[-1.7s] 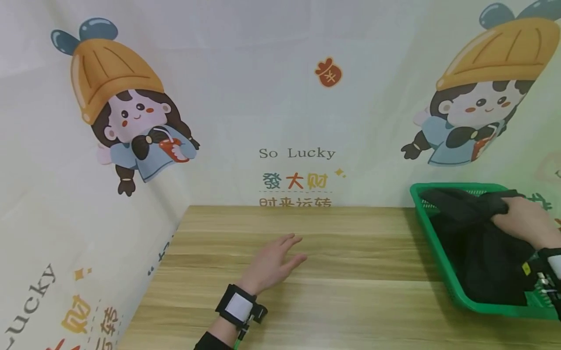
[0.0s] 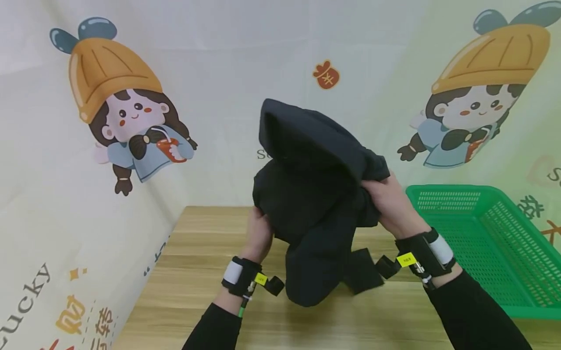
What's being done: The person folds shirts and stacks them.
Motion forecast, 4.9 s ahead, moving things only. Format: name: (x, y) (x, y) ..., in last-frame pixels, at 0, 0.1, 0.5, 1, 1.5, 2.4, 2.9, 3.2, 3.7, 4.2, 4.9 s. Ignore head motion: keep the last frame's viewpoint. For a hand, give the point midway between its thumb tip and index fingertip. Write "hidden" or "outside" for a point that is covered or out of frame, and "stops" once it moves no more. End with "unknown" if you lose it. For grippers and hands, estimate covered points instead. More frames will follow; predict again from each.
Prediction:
black long-sleeved shirt: (317, 199) (315, 206) (307, 242) (312, 262) (316, 277) (325, 275) (307, 269) (312, 273) (314, 271) (312, 267) (312, 265)
left hand: (269, 198) (252, 190) (212, 186) unknown

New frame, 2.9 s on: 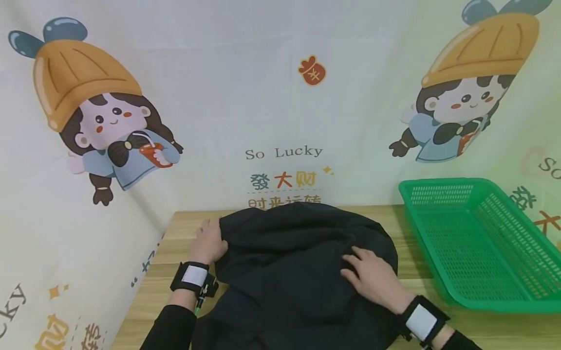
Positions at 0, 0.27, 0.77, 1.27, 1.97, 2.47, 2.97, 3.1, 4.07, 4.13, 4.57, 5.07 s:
black long-sleeved shirt: (302, 272) (307, 276) (310, 274) (308, 270) (307, 267) (307, 271) (306, 274) (307, 273) (305, 273) (306, 272) (304, 262) (302, 258)
right hand: (333, 257) (313, 305) (354, 275) (344, 248) (357, 286) (344, 297) (301, 343) (317, 330) unknown

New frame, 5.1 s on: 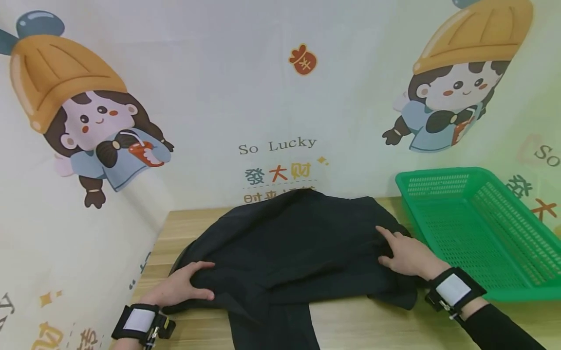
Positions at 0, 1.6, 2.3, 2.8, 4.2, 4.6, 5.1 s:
black long-sleeved shirt: (298, 253) (304, 270) (302, 261) (302, 259) (301, 265) stops
left hand: (213, 270) (199, 310) (204, 313) (198, 276) (197, 288) (196, 279) (225, 308)

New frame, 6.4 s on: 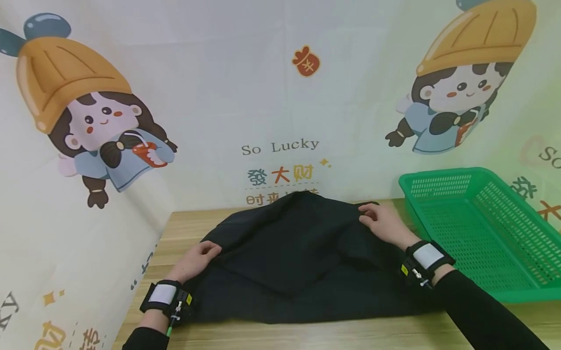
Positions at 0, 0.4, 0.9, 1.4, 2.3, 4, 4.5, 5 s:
black long-sleeved shirt: (305, 262) (303, 263) (303, 264) (303, 278) (304, 276) (305, 277) (307, 280) (309, 283)
left hand: (220, 246) (208, 260) (197, 283) (190, 306) (225, 283) (214, 289) (235, 279) (236, 235)
right hand: (347, 213) (357, 269) (380, 303) unknown

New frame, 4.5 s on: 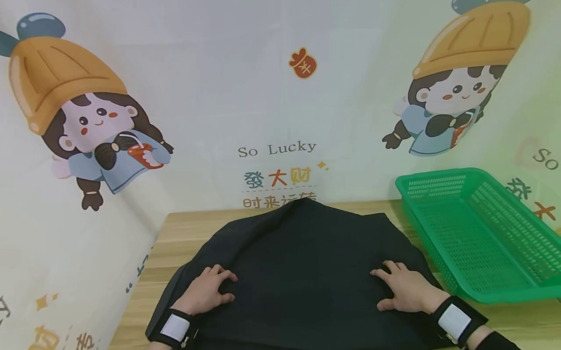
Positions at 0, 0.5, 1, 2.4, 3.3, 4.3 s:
black long-sleeved shirt: (305, 282) (307, 285) (308, 284) (309, 297) (307, 290) (308, 303)
left hand: (232, 282) (233, 238) (234, 227) (218, 274) (235, 255) (239, 294)
right hand: (360, 283) (358, 248) (362, 229) unknown

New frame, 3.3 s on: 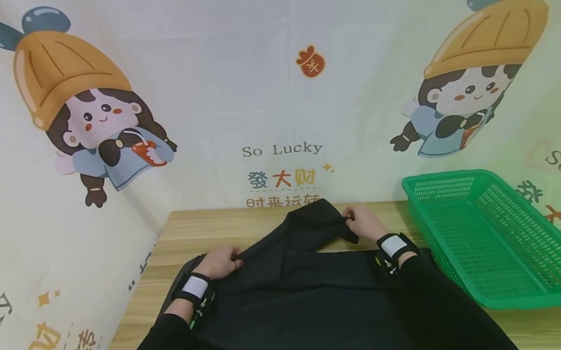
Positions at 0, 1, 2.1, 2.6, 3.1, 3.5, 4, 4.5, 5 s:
black long-sleeved shirt: (311, 292) (312, 305) (313, 293) (312, 295) (312, 288) (312, 288) (312, 293) stops
left hand: (238, 255) (242, 294) (237, 259) (230, 281) (221, 252) (219, 262) (218, 273) stops
right hand: (335, 216) (359, 289) (346, 250) (353, 245) (379, 198) (385, 216) (381, 268) (372, 265) (366, 256)

